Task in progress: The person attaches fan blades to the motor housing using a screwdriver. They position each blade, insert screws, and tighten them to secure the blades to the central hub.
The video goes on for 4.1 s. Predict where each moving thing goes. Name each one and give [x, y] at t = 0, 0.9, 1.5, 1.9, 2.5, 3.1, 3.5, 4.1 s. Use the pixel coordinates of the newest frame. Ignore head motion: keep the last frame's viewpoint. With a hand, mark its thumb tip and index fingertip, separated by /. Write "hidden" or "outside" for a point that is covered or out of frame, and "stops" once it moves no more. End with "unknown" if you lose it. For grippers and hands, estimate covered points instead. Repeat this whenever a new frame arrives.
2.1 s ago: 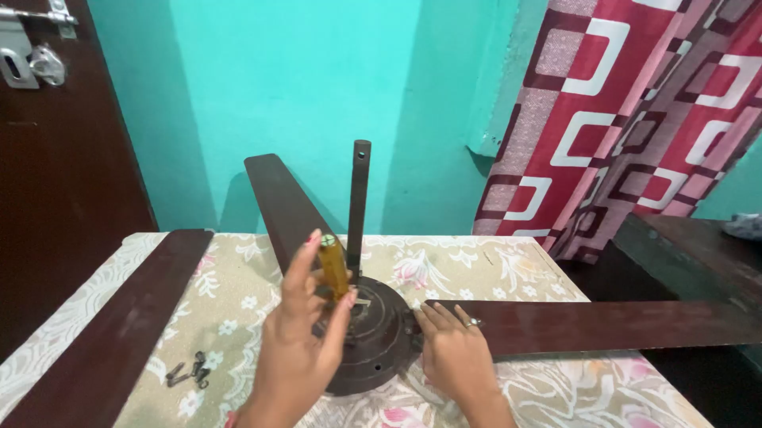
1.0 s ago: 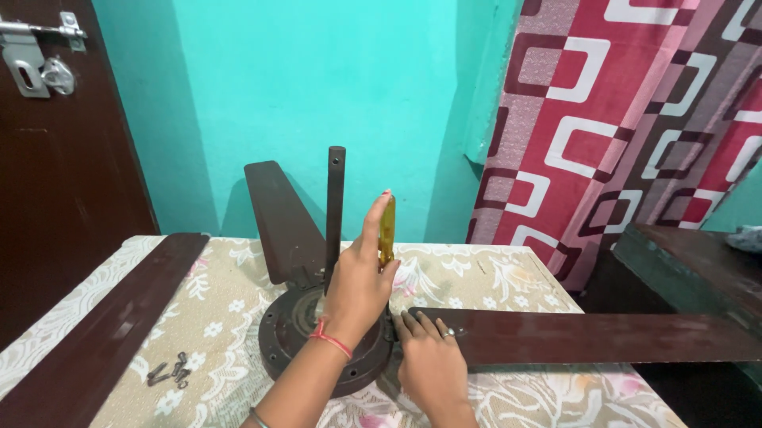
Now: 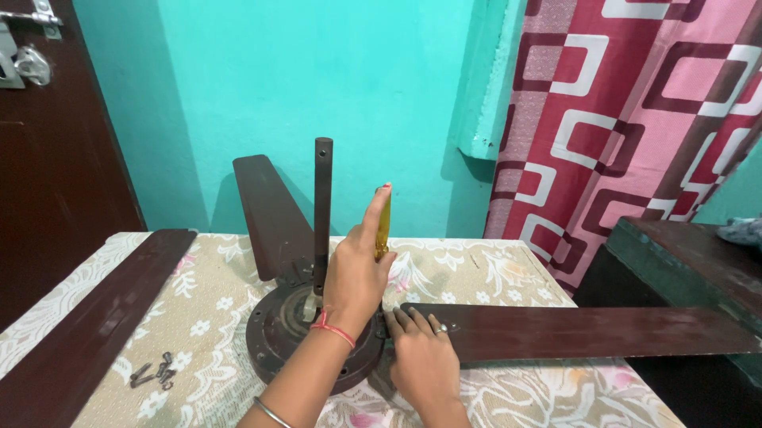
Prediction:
yellow-handled screwdriver: [381, 247] [389, 247] [388, 244] [395, 241] [389, 240] [390, 240] [390, 243] [397, 239]
left hand: [393, 257]/[383, 184] [396, 257]/[393, 186] [396, 255]/[395, 182] [399, 257]/[407, 184] [398, 250]/[399, 178] [397, 251]/[398, 178] [394, 253]/[397, 181] [402, 253]/[407, 181]
right hand: [408, 353]/[393, 312] [403, 357]/[392, 310] [420, 367]/[401, 313] [421, 347]/[395, 312] stops

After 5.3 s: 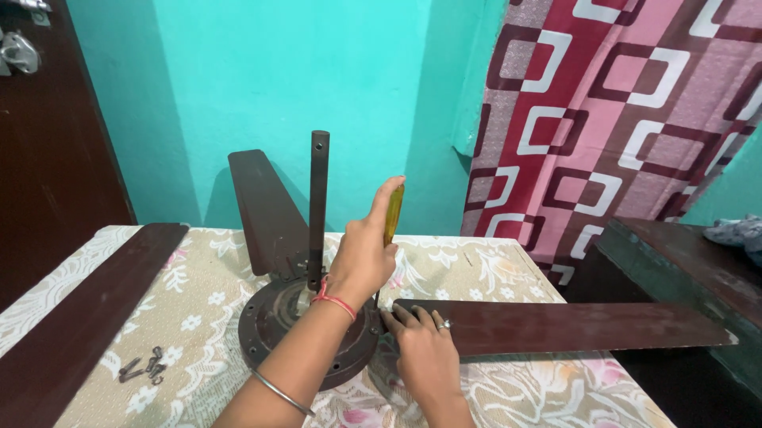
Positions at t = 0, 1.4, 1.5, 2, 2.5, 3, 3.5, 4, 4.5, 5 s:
dark brown fan blade: [560, 327] [557, 329] [555, 328] [559, 329] [554, 329] [556, 330] [553, 332] [551, 329] [549, 329] [548, 309]
left hand: [392, 248]/[398, 175] [397, 249]/[400, 178] [399, 250]/[404, 178] [392, 249]/[405, 170] [404, 252]/[416, 177] [390, 245]/[396, 171] [401, 253]/[398, 177] [398, 249]/[399, 178] [398, 247]/[401, 174] [400, 251]/[394, 175]
right hand: [414, 346]/[387, 311] [414, 347]/[385, 308] [413, 345]/[385, 310] [411, 350]/[386, 309] [411, 347]/[386, 309] [411, 344]/[387, 310] [410, 346]/[387, 311] [427, 318]/[453, 290] [436, 326]/[439, 322] [431, 322]/[441, 309]

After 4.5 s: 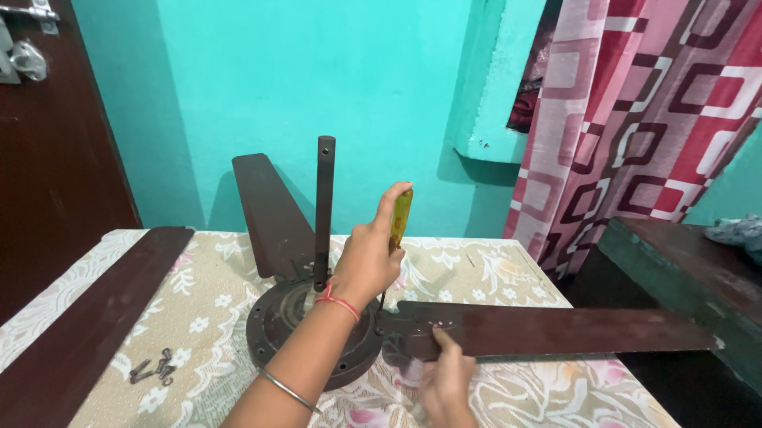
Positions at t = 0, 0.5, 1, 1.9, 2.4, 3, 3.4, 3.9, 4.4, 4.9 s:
dark brown fan blade: [552, 331] [551, 310] [545, 319] [539, 322] [552, 315] [553, 314] [556, 314] stops
left hand: [401, 252]/[403, 180] [404, 256]/[397, 182] [395, 252]/[394, 180] [399, 254]/[396, 182] [399, 255]/[393, 184] [394, 252]/[394, 179] [400, 243]/[396, 181] [407, 247]/[398, 183] [404, 255]/[398, 183] [408, 204]/[401, 186]

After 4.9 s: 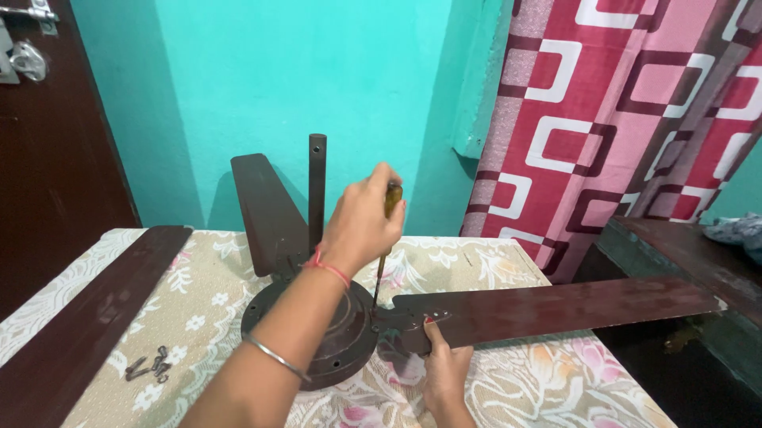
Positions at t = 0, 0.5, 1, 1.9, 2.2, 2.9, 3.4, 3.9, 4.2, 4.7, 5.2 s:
left hand: [401, 200]/[394, 182] [412, 196]/[382, 200] [399, 210]/[393, 196] [405, 218]/[397, 207] [391, 220]/[401, 205] [391, 225]/[396, 200] [397, 226]/[393, 205] [401, 227]/[402, 208] [402, 228]/[393, 204] [413, 223]/[400, 187] [414, 212]/[408, 185]

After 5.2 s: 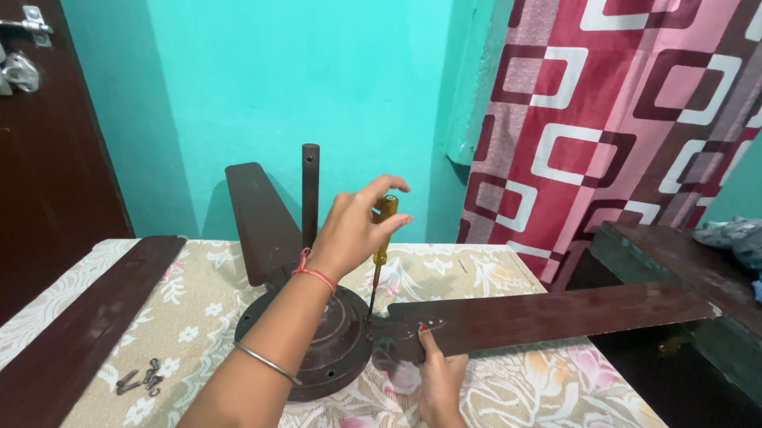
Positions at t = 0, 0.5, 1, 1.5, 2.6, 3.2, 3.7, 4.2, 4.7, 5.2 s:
left hand: [407, 221]/[401, 194] [399, 205]/[405, 195] [429, 217]/[414, 200] [414, 213]/[395, 194] [410, 218]/[386, 203] [404, 221]/[387, 191] [397, 218]/[389, 192] [400, 225]/[391, 199] [400, 221]/[396, 197] [398, 209]/[387, 198]

